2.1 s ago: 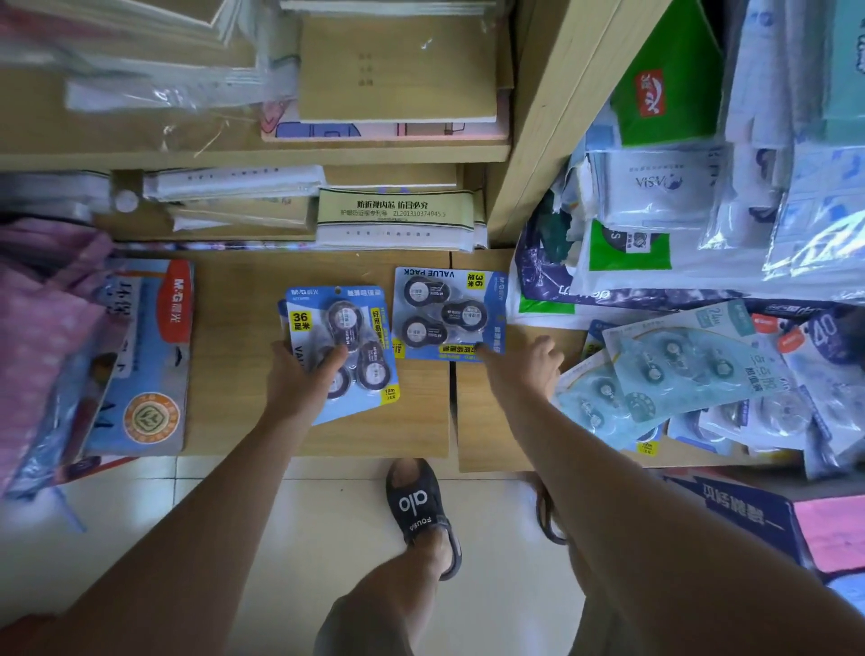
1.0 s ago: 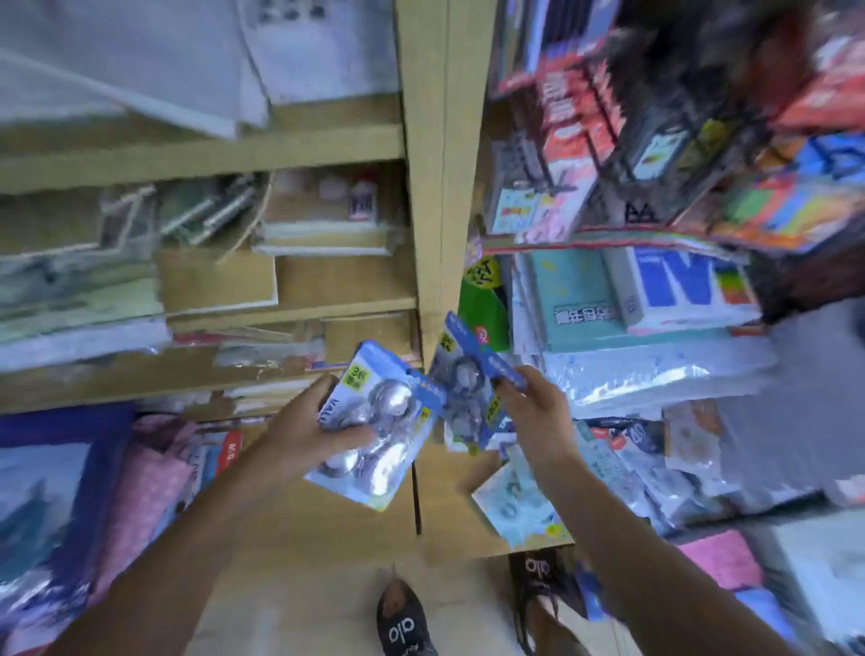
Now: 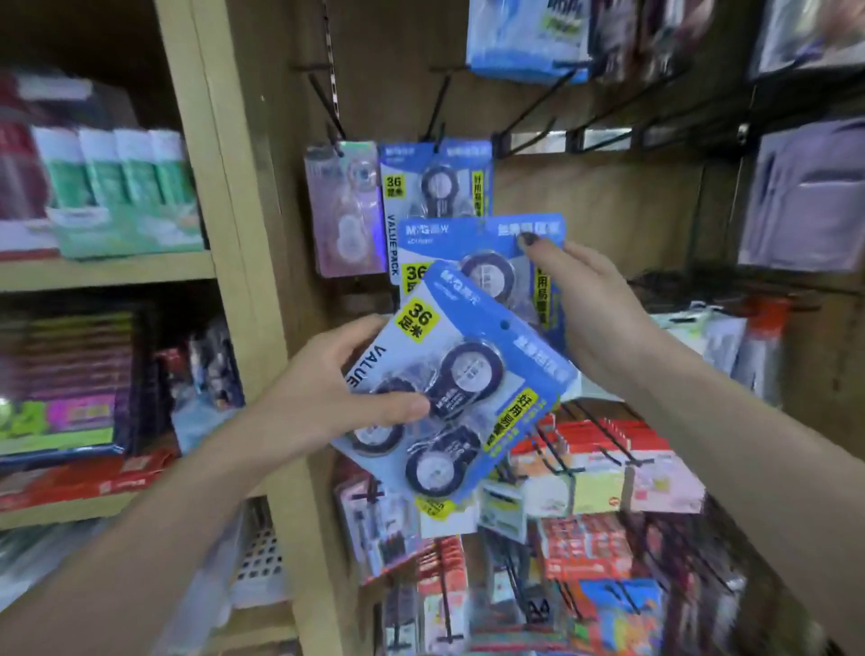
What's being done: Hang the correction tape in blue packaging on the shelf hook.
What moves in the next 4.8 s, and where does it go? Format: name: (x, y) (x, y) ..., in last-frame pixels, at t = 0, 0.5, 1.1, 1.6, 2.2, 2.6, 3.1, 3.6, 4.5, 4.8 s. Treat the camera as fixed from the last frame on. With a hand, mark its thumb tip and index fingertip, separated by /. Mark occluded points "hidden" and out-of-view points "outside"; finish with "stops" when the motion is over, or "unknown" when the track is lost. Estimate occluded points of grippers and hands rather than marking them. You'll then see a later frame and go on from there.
blue correction tape value pack: (446, 390) (427, 279) (421, 262) (412, 265) (410, 232) (439, 193) (451, 192) (446, 203) stops
blue correction tape value pack: (487, 271) (453, 162) (451, 160) (445, 171) (474, 147) hidden hidden hidden hidden hidden
blue correction tape value pack: hidden hidden hidden hidden (409, 314) (438, 288) (452, 288) (455, 291) (472, 338) (495, 374)
left hand: (428, 416)/(419, 351) (419, 287)/(406, 240) (411, 251)/(410, 227) (408, 252)/(404, 238) (403, 218)/(394, 211) (440, 192)/(432, 187) (451, 215)/(427, 205) (448, 219)/(428, 219) (430, 227)/(395, 251) (425, 258)/(386, 266)
right hand: (517, 243)/(502, 256) (487, 186)/(472, 187) (480, 179)/(483, 188) (468, 183)/(472, 205) (428, 216)/(446, 230) (468, 159)/(470, 199) (472, 170)/(471, 208) (460, 171)/(462, 214) (476, 336)/(465, 312) (514, 368)/(493, 345)

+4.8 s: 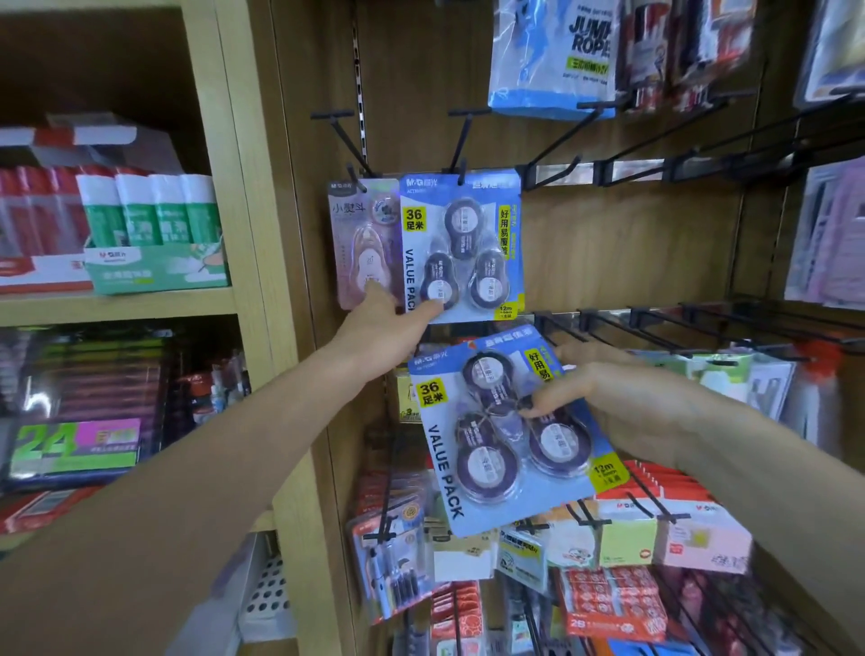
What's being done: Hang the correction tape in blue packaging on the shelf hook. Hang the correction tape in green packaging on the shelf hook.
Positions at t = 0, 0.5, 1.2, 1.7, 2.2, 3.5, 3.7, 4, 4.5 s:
blue correction tape value pack: (511, 426) (480, 252) (468, 248) (463, 247) stops
left hand: (443, 297)/(404, 303) (464, 270)/(409, 221) (461, 259)/(416, 209) (449, 269)/(399, 201) (427, 354)/(407, 292) outside outside outside outside
right hand: (532, 418)/(510, 390) (495, 263)/(506, 221) (480, 234)/(486, 223) (475, 237)/(490, 242) (509, 341)/(534, 309) outside outside outside outside

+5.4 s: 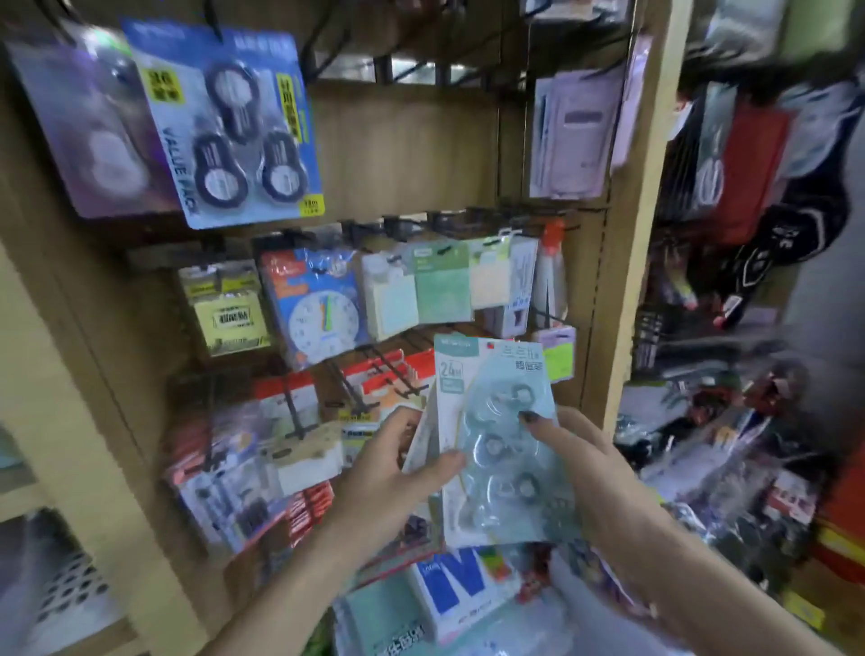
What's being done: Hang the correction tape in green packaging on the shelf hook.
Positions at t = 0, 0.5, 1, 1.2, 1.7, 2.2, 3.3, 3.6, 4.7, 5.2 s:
green correction tape pack: (503, 440) outside outside outside (661, 0) (633, 11) (503, 76) (527, 37) stops
green correction tape pack: (424, 440) (477, 227) (476, 154) (470, 153) (466, 151) (467, 154) (436, 160) (466, 147) (524, 122) (497, 139)
left hand: (460, 451)/(450, 419) (516, 223)/(494, 196) (482, 128)/(462, 130) (473, 121)/(452, 129) (468, 116)/(448, 119) (470, 120)/(450, 122) (432, 125)/(417, 131) (463, 121)/(450, 128) (516, 125)/(503, 121) (484, 159)/(470, 142)
right hand: (512, 414)/(513, 410) (573, 187)/(567, 174) (572, 96)/(567, 94) (562, 102)/(559, 101) (554, 93)/(553, 97) (547, 98)/(544, 105) (471, 128)/(481, 132) (515, 109)/(524, 116) (548, 99)/(542, 85) (512, 112)/(518, 97)

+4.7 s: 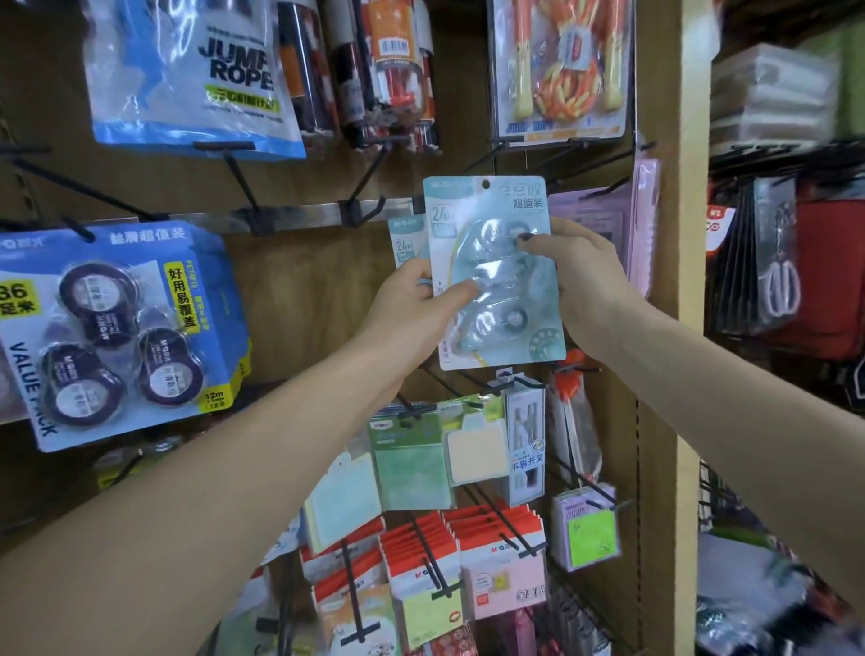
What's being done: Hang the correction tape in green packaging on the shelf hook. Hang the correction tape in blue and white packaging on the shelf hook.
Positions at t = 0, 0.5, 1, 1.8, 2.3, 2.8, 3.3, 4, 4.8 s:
green correction tape pack: (493, 273) (474, 282) (440, 279) (434, 410) hidden hidden hidden hidden hidden
left hand: (476, 285)/(464, 276) (453, 312)/(435, 293) (440, 309)/(408, 287) (457, 626)/(462, 626) outside outside outside outside outside
right hand: (522, 245)/(516, 228) (490, 251)/(499, 232) (458, 260)/(469, 239) (553, 545)/(555, 533) outside outside outside outside outside

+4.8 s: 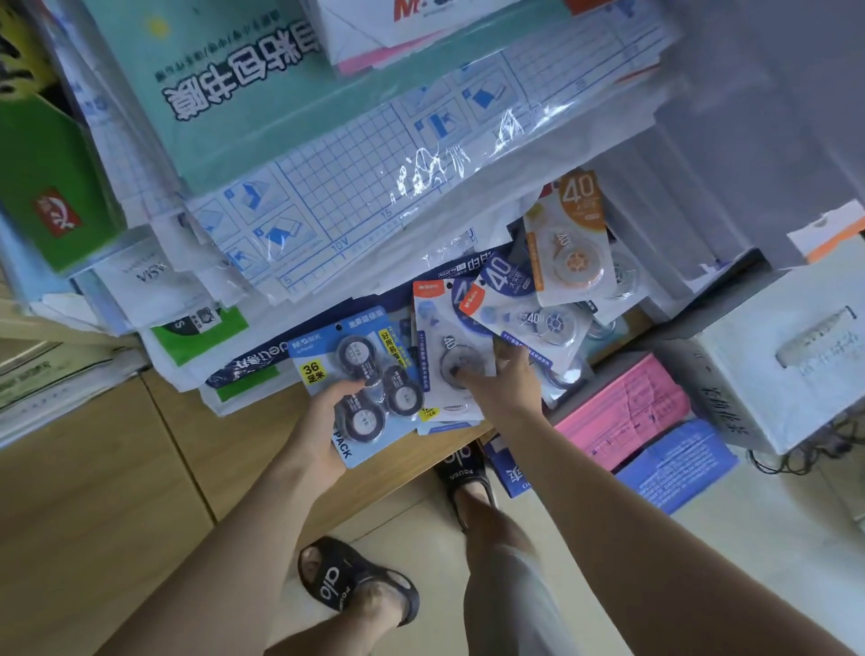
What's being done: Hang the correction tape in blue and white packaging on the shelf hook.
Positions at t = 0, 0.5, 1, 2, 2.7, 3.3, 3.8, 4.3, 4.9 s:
blue correction tape value pack: (361, 385) (342, 404) (381, 389) (371, 402) (363, 434) (347, 436) hidden hidden hidden
bunch of blue and white correction tape packs: (454, 352) (446, 358) (485, 351) (444, 360) (435, 386) (428, 409) (535, 419) hidden hidden
left hand: (372, 385)/(377, 380) (339, 417)/(337, 406) (385, 382)/(386, 364) (365, 392)/(382, 388) (352, 419)/(367, 424) (329, 427)/(357, 422) unknown
right hand: (455, 371)/(495, 356) (506, 335)/(519, 326) (499, 348)/(551, 309) (416, 377)/(443, 381) (405, 407)/(413, 415) (411, 401)/(397, 408) unknown

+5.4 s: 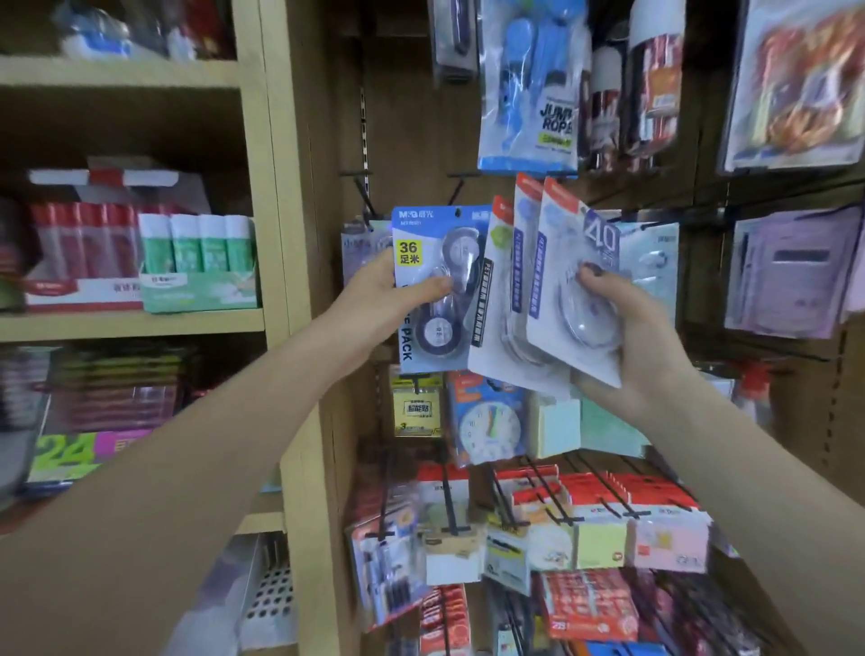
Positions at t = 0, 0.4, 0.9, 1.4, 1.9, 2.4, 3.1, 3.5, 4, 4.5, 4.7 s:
blue correction tape value pack: (443, 288) (439, 278) (437, 271) (436, 277) (436, 279) (459, 278) stops
bunch of blue and white correction tape packs: (557, 287) (534, 270) (534, 266) (520, 274) (520, 281) (565, 293) (622, 320) (635, 326) (636, 300) (639, 294) (633, 287)
left hand: (450, 283)/(445, 265) (452, 266)/(440, 252) (447, 260)/(436, 246) (454, 265)/(436, 254) (458, 265)/(431, 254) (475, 268)/(444, 238) (561, 292)/(540, 302) (527, 290)/(524, 313) (528, 291)/(529, 306) (531, 287)/(530, 303) (531, 285)/(529, 301)
right hand: (574, 275)/(546, 262) (539, 255)/(527, 249) (540, 251)/(530, 245) (508, 266)/(500, 259) (504, 275)/(505, 271) (564, 295)/(560, 294) (615, 317)/(613, 302) (637, 319)/(628, 308) (645, 292)/(628, 281) (650, 288)/(627, 277) (639, 279)/(622, 268)

